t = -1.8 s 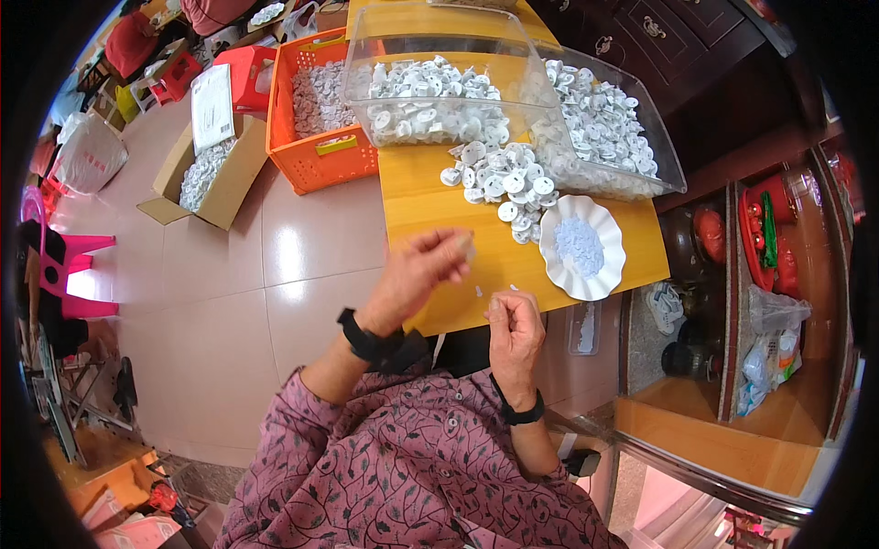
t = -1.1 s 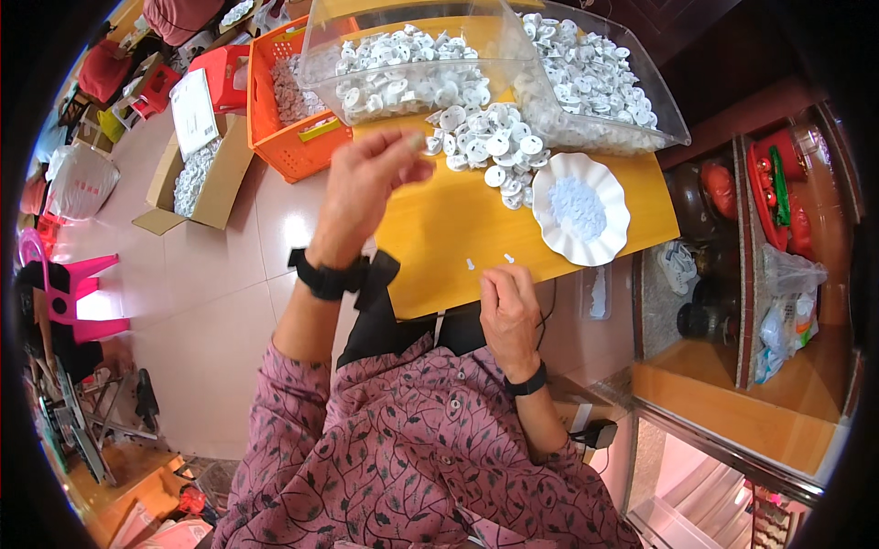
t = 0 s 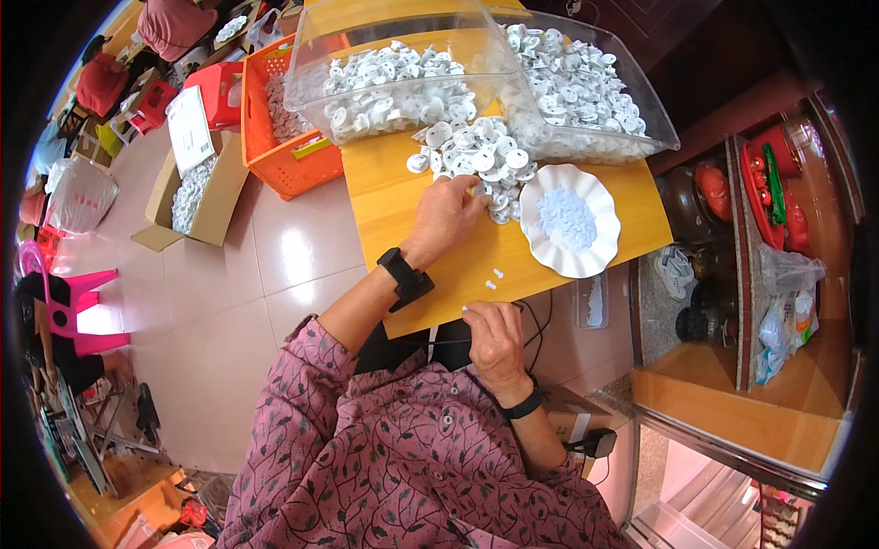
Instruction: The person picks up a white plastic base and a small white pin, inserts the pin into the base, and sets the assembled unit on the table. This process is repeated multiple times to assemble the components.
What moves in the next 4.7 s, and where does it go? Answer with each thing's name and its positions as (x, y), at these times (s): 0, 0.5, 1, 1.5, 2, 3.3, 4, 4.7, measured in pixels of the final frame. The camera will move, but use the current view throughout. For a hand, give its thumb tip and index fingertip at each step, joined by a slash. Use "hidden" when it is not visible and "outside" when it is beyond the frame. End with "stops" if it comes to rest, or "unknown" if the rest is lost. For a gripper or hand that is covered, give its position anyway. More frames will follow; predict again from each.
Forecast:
white round plastic base: (481, 189) (483, 199) (484, 212) (464, 271) (462, 292) (455, 289) (452, 288) (443, 284)
small white pin: (464, 307) (469, 304) (475, 299) (481, 295) (478, 295) (470, 296) (467, 293) (457, 291)
left hand: (480, 199)/(475, 182) (488, 208)/(483, 187) (479, 218)/(469, 210) (461, 275)/(453, 270) (460, 299)/(472, 275) (455, 303)/(463, 277) (458, 306)/(462, 278) (448, 297)/(454, 274)
right hand: (473, 321)/(471, 313) (475, 319)/(474, 316) (478, 315)/(479, 313) (486, 302)/(491, 297) (485, 297)/(490, 290) (477, 300)/(484, 288) (474, 301)/(478, 289) (467, 298)/(471, 289)

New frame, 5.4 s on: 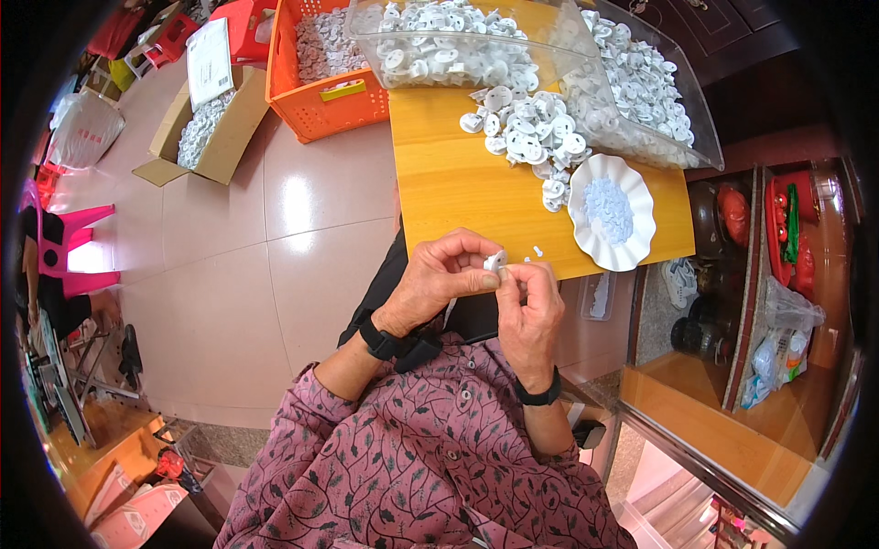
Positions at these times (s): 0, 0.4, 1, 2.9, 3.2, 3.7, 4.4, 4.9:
white round plastic base: hidden hidden hidden hidden hidden (518, 152) (505, 192) (477, 232)
left hand: (492, 277)/(495, 253) (492, 274)/(495, 249) (492, 275)/(495, 250) (481, 127)/(480, 123) (501, 192)/(496, 186) (517, 165)/(524, 137) (504, 185)/(493, 187) (466, 224)/(467, 230)
right hand: (506, 274)/(512, 275) (506, 271)/(508, 271) (502, 272)/(509, 274) (545, 286)/(548, 281) (534, 280)/(536, 265) (527, 284)/(527, 271) (525, 288)/(526, 271) (515, 291)/(522, 271)

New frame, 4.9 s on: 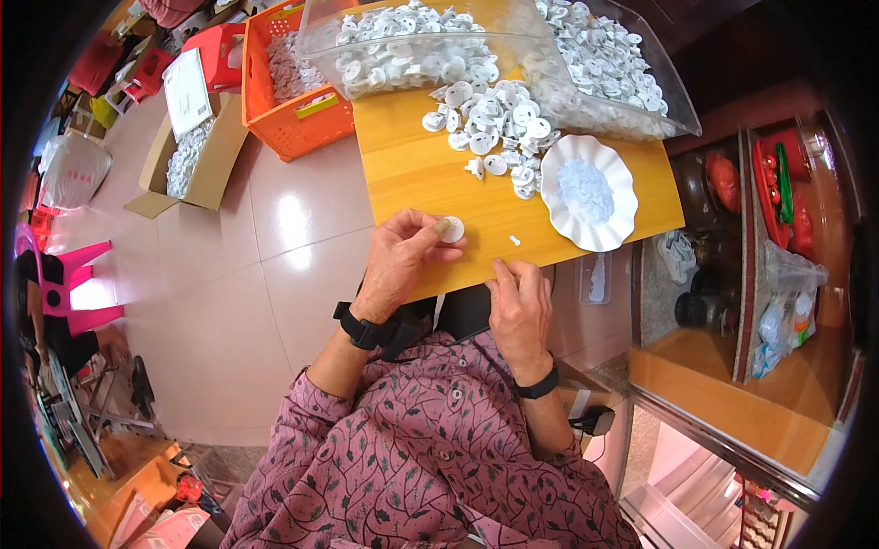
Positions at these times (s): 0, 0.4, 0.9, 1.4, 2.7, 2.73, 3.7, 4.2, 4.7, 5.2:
white round plastic base: (450, 229) (455, 234) (471, 242) (464, 250) (473, 251) stops
small white pin: hidden hidden hidden (491, 272) (485, 262) (485, 262) (482, 260) stops
left hand: (439, 222)/(441, 228) (437, 231)/(443, 234) (463, 260)/(457, 255) (450, 247)/(455, 229) (458, 258)/(470, 239) (458, 258)/(470, 240) (459, 262)/(473, 242) (466, 265)/(475, 244) (458, 259)/(471, 242) (465, 263)/(474, 245)
right hand: (498, 283)/(502, 262) (500, 289)/(498, 265) (500, 284)/(500, 278) (497, 273)/(496, 265) (491, 267)/(494, 264) (491, 267)/(494, 264) (486, 264)/(493, 261) stops

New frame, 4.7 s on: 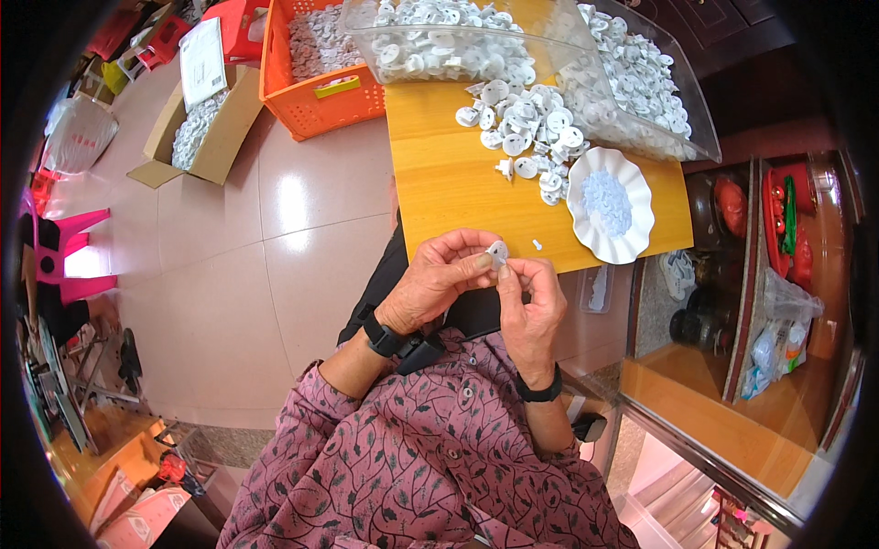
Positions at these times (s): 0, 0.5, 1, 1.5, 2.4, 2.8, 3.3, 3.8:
white round plastic base: (497, 251) (497, 252) (495, 249) (496, 250) (482, 155) hidden hidden hidden
left hand: (483, 257)/(496, 242) (490, 263)/(498, 244) (482, 252)/(495, 240) (487, 257)/(496, 244) (472, 150)/(481, 143) outside (473, 128)/(474, 123) (502, 174)/(501, 157)
right hand: (505, 270)/(513, 264) (507, 267)/(512, 268) (510, 262)/(504, 264) (502, 265)/(509, 268) (514, 278)/(515, 275) (533, 290)/(534, 288) (541, 268)/(546, 252) (540, 280)/(542, 255)

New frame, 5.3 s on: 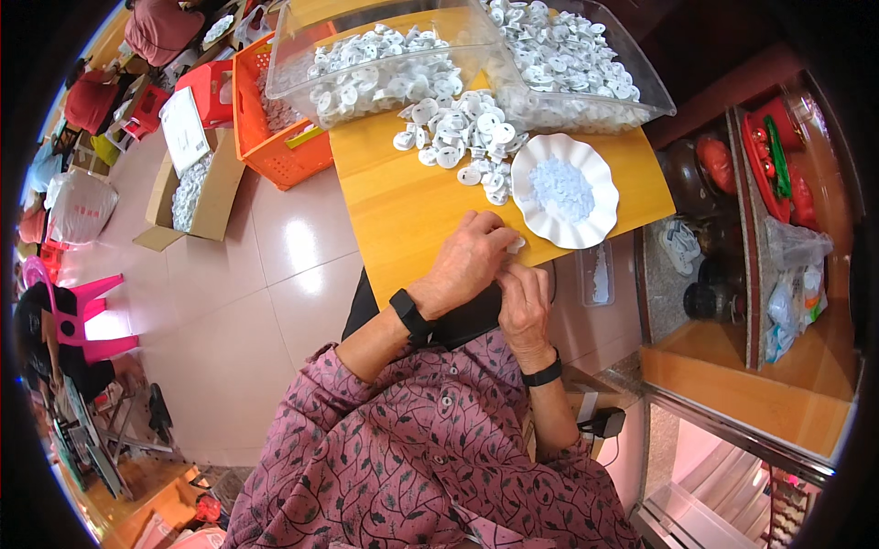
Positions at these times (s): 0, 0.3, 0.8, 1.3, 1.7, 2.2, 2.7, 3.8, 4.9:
white round plastic base: (515, 244) (501, 242) (475, 240) (459, 257) (457, 258) (446, 253) stops
small white pin: hidden hidden (501, 274) (491, 268) (479, 266) (470, 254) (457, 257) hidden hidden
left hand: (503, 254)/(516, 237) (510, 254)/(517, 239) (476, 246)/(477, 236) (452, 259)/(464, 246) (443, 259)/(460, 250) (445, 263)/(448, 235) (441, 261)/(445, 241) (436, 255)/(447, 234) (438, 263)/(445, 238)
right hand: (507, 285)/(503, 271) (508, 283)/(504, 273) (504, 278)/(506, 280) (495, 272)/(495, 274) (490, 268)/(488, 271) (477, 260)/(480, 262) (464, 261)/(472, 262) (459, 259)/(465, 257) (459, 263)/(461, 259)

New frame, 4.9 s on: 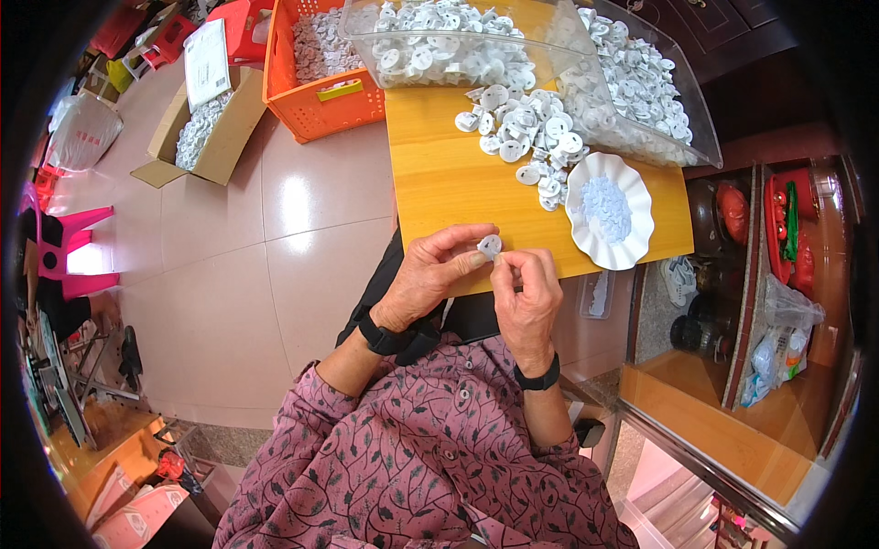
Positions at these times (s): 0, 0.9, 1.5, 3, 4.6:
white round plastic base: (489, 247) (484, 248) (482, 245) (468, 191) hidden
small white pin: hidden hidden (485, 256) (499, 269) (513, 263)
left hand: (481, 256)/(491, 232) (477, 261)/(489, 238) (472, 251)/(482, 230) (457, 184)/(468, 173) (508, 257)/(505, 263)
right hand: (503, 261)/(508, 258) (494, 261)/(501, 261) (492, 262)/(497, 260) (506, 271)/(507, 271) (524, 272)/(527, 259)

